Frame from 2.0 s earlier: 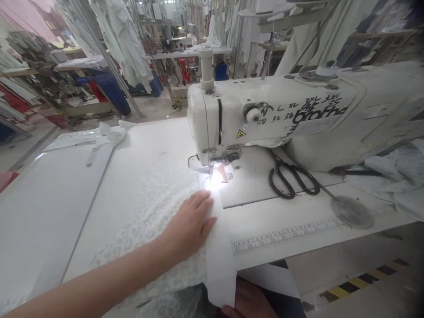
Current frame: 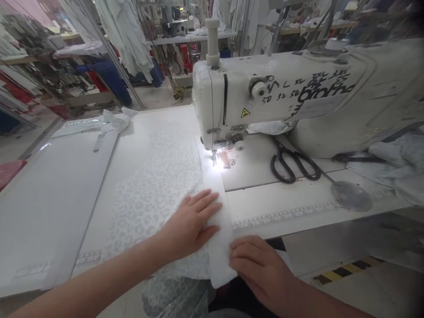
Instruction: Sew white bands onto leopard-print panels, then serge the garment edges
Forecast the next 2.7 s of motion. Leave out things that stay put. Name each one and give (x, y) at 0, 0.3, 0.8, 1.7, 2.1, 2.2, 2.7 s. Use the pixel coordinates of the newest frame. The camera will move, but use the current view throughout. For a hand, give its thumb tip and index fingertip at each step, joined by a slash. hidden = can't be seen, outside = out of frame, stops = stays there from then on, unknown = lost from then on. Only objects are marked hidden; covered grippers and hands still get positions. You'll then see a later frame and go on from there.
white fabric band: (217, 216) (216, 202) (215, 199) (223, 217) (222, 215) (222, 214) (220, 211)
leopard-print panel: (158, 201) (159, 185) (160, 193) (169, 202) (168, 200) (167, 200) (160, 205)
left hand: (215, 227)/(223, 207) (213, 197)/(216, 180) (211, 189)/(215, 169) (227, 294)/(240, 290) (231, 298)/(243, 289) (229, 297)/(242, 291) (223, 272)/(231, 260)
right hand: (238, 265)/(230, 274) (229, 216)/(225, 227) (239, 220)/(224, 216) (247, 296)/(252, 308) (245, 291)/(249, 303) (248, 288)/(253, 308) (246, 295)/(239, 300)

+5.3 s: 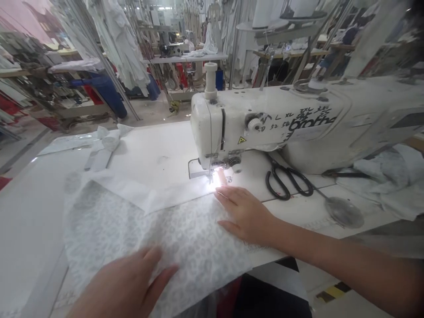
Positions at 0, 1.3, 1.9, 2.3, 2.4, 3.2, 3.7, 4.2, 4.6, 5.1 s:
white fabric band: (151, 196) (145, 187) (142, 186) (127, 224) (134, 243) (154, 266) (158, 271) (154, 270) stops
leopard-print panel: (156, 243) (155, 239) (167, 244) (101, 262) (90, 292) (97, 317) (104, 312) (96, 314) (97, 315) outside
black-handled scissors: (285, 178) (285, 178) (287, 179) (288, 254) outside outside outside outside outside outside
left hand: (181, 263)/(172, 262) (210, 195)/(212, 180) (200, 167)/(199, 163) (215, 228)/(205, 227) (225, 269)/(216, 272) (236, 316)/(228, 306) outside (209, 299)/(206, 289) (217, 307)/(214, 290) outside
right hand: (221, 222)/(215, 196) (246, 186)/(241, 181) (290, 185)/(295, 182) unknown

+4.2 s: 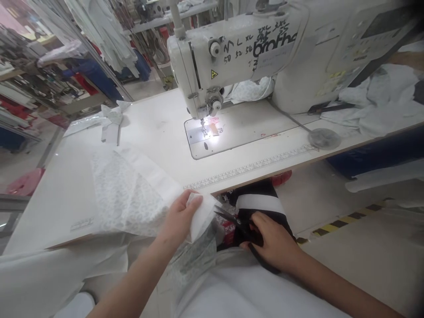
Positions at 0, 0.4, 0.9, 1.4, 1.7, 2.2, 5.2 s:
white fabric band: (162, 183) (163, 183) (162, 180) (145, 169) (140, 164) (153, 172) hidden
leopard-print panel: (131, 199) (132, 198) (133, 197) (130, 193) (127, 190) (127, 199) hidden
leopard-print panel with patch: (192, 263) (192, 263) (192, 263) (192, 263) (192, 263) (192, 263) (187, 206)
black-handled scissors: (244, 228) (241, 224) (243, 225) (260, 128) (266, 117) stops
left hand: (201, 195)/(202, 198) (207, 198)/(207, 197) (209, 203)/(210, 210) (198, 156)/(197, 157) (191, 170)/(196, 164) (208, 189)/(212, 182) (176, 155)/(177, 144)
right hand: (246, 241)/(256, 235) (239, 236)/(251, 229) (240, 236)/(256, 238) (250, 146)/(251, 136) (214, 213)/(198, 204) (219, 184)/(217, 179) (218, 246)/(218, 243)

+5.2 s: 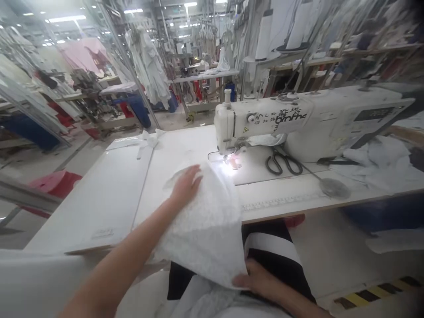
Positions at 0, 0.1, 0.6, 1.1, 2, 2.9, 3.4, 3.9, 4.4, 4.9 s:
white fabric band: (273, 245) (273, 245) (279, 237) (261, 256) (236, 208) (232, 208) (233, 208) (233, 203) (232, 198) (233, 197)
leopard-print panel with patch: (205, 230) (209, 228) (200, 214) (199, 211) (199, 211) (199, 211) (200, 210) (198, 214) (198, 208) (191, 203)
left hand: (204, 180)/(205, 170) (211, 200)/(214, 189) (204, 186)/(204, 174) unknown
right hand: (231, 283)/(230, 280) (238, 285)/(236, 285) (250, 241)/(247, 241) (254, 248)/(263, 254) (241, 234)/(241, 240) (241, 251)/(244, 266) (240, 251)/(243, 264) (239, 240)/(243, 253) (238, 236)/(236, 244) (240, 237)/(237, 243)

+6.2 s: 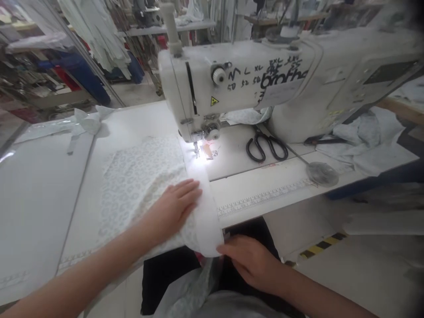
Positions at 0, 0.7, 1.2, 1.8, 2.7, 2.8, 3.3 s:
white fabric band: (206, 205) (202, 194) (199, 195) (201, 192) (204, 194) (204, 194) (203, 200)
leopard-print panel with patch: (149, 194) (145, 193) (143, 197) (148, 184) (151, 183) (150, 186) (143, 192)
left hand: (196, 204)/(204, 192) (195, 182)/(197, 166) (180, 162)/(177, 148) (198, 270)/(217, 255) (216, 262)/(225, 258) (218, 264)/(226, 260) (202, 224)/(204, 203)
right hand: (233, 255)/(217, 251) (213, 202)/(211, 214) (214, 185)/(200, 184) (218, 249)/(214, 251) (238, 249)/(230, 272) (237, 252)/(229, 254) (227, 250)/(222, 259)

